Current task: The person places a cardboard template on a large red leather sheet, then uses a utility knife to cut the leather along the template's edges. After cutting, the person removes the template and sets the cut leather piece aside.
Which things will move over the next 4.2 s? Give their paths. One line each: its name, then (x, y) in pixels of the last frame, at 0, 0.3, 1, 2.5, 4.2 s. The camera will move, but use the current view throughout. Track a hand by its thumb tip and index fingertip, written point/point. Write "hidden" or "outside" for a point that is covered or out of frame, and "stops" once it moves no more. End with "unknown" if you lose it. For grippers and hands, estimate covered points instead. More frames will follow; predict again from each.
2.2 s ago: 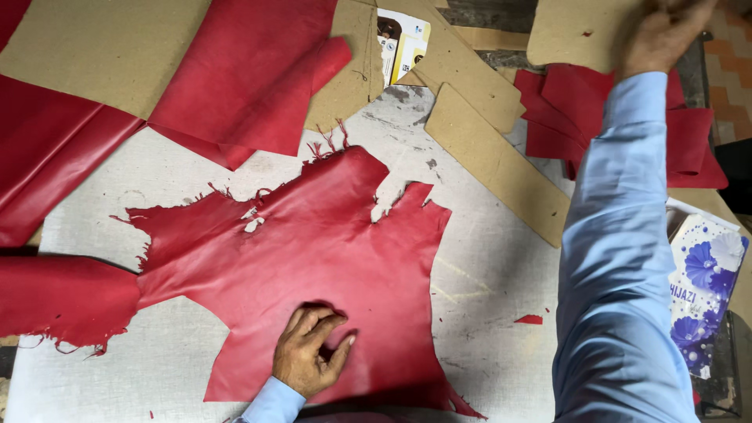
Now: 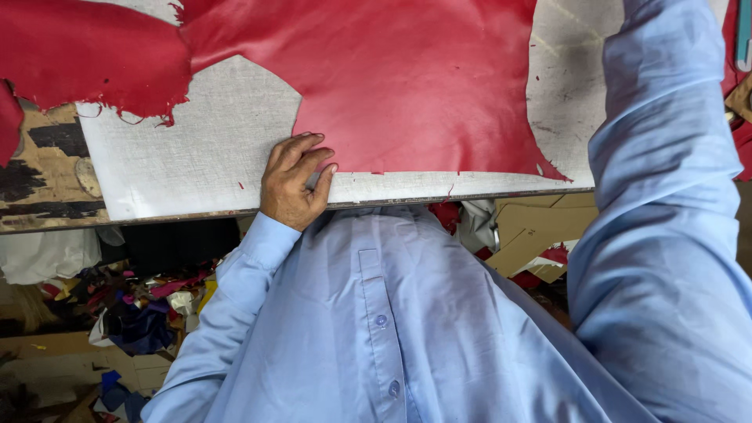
teal utility knife: (744, 35) (744, 35) (744, 35) hidden (653, 81)
left hand: (332, 166)/(329, 153) (335, 161)/(333, 148) (333, 168)/(320, 121) (337, 161)/(331, 137) (320, 158)/(312, 133)

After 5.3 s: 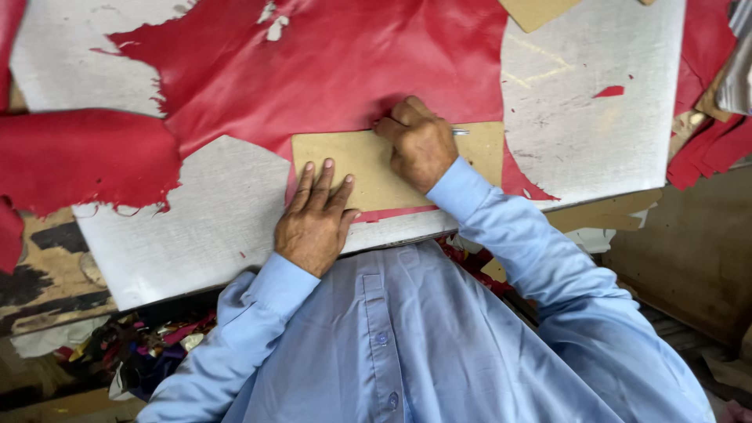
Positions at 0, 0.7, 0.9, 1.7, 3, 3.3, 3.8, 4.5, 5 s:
teal utility knife: (447, 132) (498, 136) (503, 138) (583, 206) (658, 220) (507, 262) (316, 264) (297, 244) (266, 168)
left hand: (357, 215)/(349, 181) (443, 168)/(476, 129) (436, 177)/(479, 130) (438, 186)/(482, 122) (444, 174)/(483, 123) (408, 145)/(421, 136) (342, 135)/(364, 130) (306, 135)/(374, 131) (305, 138)/(371, 131)
right hand: (399, 140)/(379, 127) (491, 148)/(501, 128) (499, 143)/(506, 121) (585, 198)/(562, 206) (600, 234)/(605, 210) (520, 273)/(505, 270) (325, 278)/(304, 251) (302, 256)/(284, 208) (259, 169)/(262, 137)

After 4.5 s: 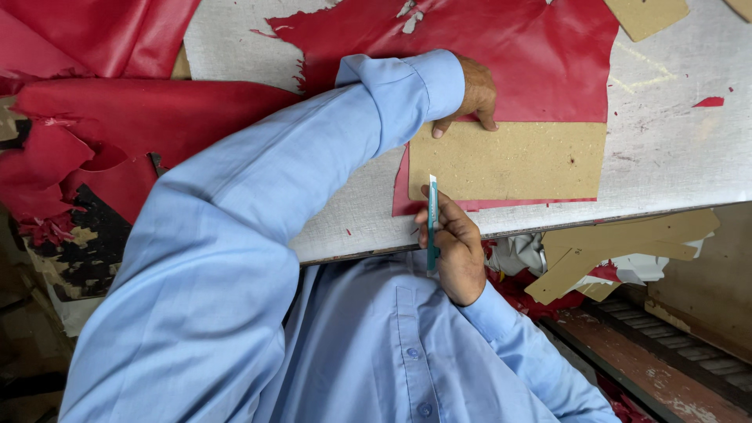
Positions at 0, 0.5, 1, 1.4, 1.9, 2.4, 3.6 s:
rectangular cardboard template: (508, 161) (508, 161) (508, 161) (508, 161) (508, 161) (508, 161) (565, 138)
teal utility knife: (432, 223) (414, 150) (412, 163) (446, 212) (495, 206) (640, 209) (660, 212)
left hand: (431, 128)/(494, 130) (430, 130)/(490, 130) (431, 130)/(491, 134) (435, 134)/(491, 130) (473, 138)/(465, 135) (428, 181)/(473, 123) (498, 185)/(504, 148)
right hand: (437, 234)/(423, 189) (407, 151)/(416, 122) (410, 169)/(410, 146) (453, 223)/(436, 210) (479, 219)/(461, 204) (652, 212)/(639, 199) (679, 185)/(661, 156)

